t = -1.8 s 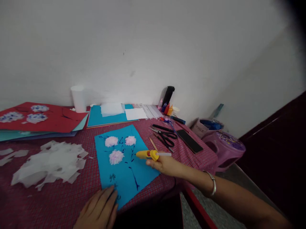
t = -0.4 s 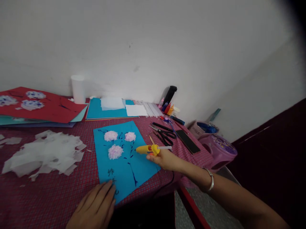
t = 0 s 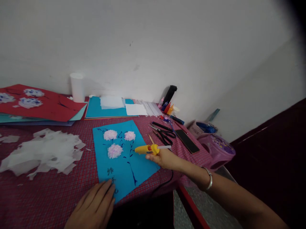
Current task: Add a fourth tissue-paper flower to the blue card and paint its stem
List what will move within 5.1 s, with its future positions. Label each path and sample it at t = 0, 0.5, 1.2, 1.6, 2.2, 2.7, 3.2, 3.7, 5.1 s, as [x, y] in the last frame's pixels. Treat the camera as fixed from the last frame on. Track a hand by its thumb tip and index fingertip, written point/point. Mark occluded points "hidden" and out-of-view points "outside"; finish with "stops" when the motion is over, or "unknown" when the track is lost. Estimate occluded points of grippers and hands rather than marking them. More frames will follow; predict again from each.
right hand: [145, 157]/[141, 151] [144, 155]/[140, 151] [144, 155]/[140, 151] [144, 155]/[141, 152] [144, 154]/[142, 151] [144, 154]/[143, 150] [144, 154]/[143, 152] [144, 154]/[143, 151] [146, 155]/[145, 155]

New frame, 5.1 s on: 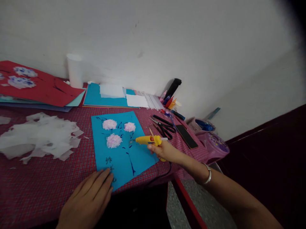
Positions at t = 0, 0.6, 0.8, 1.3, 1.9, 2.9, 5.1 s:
yellow hot glue gun: [149, 140] [148, 142] [149, 141] [149, 140] [150, 140] [142, 133] hidden
right hand: [146, 147]/[145, 147] [145, 148]/[143, 146] [145, 148]/[143, 145] [145, 146]/[143, 144] [146, 145]/[145, 146] [140, 141]/[150, 138] [148, 124]/[143, 128]

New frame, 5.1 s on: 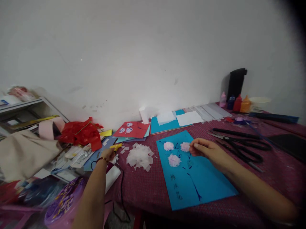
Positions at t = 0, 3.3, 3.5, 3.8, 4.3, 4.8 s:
small white tissue square: hidden hidden hidden [136, 146] [166, 139] [171, 139]

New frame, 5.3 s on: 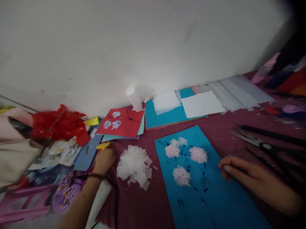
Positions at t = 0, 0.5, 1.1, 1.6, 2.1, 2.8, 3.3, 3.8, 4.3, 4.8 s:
wooden craft stick: hidden hidden [260, 182] [260, 182] [260, 188] [244, 159] [239, 161] [225, 160] [216, 158] [212, 157]
small white tissue square: [111, 152] [106, 151] [221, 188] [222, 185] [174, 149] [168, 149] [202, 171] [202, 171] [204, 174] [205, 176]
left hand: [116, 155]/[113, 155] [112, 146]/[108, 151] [205, 179]/[199, 164] unknown
right hand: [220, 167]/[219, 174] [220, 169]/[219, 175] [207, 183]/[207, 171] [206, 179]/[209, 178] [257, 186]/[253, 177] [247, 162]/[242, 159] [242, 158]/[232, 158] [222, 159]/[217, 159] [213, 155]/[212, 158] [208, 154]/[209, 159]

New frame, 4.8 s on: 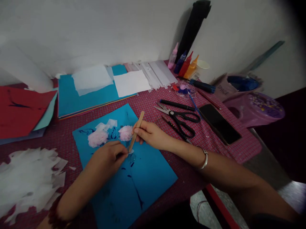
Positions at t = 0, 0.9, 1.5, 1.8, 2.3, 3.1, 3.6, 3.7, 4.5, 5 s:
wooden craft stick: [136, 132] [141, 127] [139, 131] [138, 132] [140, 131] [139, 131] [141, 129] [140, 130] [142, 129] [147, 125]
small white tissue square: hidden hidden hidden hidden hidden hidden hidden hidden [92, 125] [123, 132]
left hand: [126, 154]/[126, 159] [126, 152]/[126, 157] [127, 153]/[126, 157] [126, 152]/[126, 156] [125, 152]/[125, 157] [125, 152]/[128, 152] [96, 131]/[95, 130] [96, 123]/[97, 125] [94, 124]/[90, 126] [122, 133]/[120, 136]
right hand: [133, 130]/[134, 134] [138, 125]/[139, 129] [136, 129]/[136, 132] [136, 129]/[136, 133] [137, 128]/[138, 131] [137, 129]/[137, 132] [138, 127]/[139, 131] [137, 128]/[138, 131] [140, 127]/[140, 130] [144, 122]/[144, 125]

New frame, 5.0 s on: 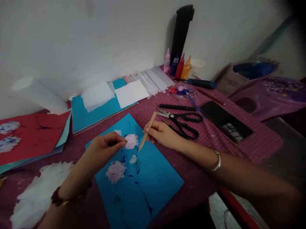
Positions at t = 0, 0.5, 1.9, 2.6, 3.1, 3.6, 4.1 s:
wooden craft stick: [147, 132] [149, 131] [147, 135] [144, 139] [146, 135] stops
small white tissue square: [126, 141] [123, 143] [136, 159] [133, 160] stops
left hand: [125, 142]/[124, 145] [123, 142]/[120, 146] [138, 155]/[138, 159] [123, 146]/[126, 144] [108, 140]/[109, 137] [106, 133]/[100, 145] [113, 133]/[107, 138]
right hand: [145, 130]/[145, 132] [146, 129]/[146, 132] [144, 135]/[145, 138] [141, 139]/[142, 141] [143, 134]/[144, 137] stops

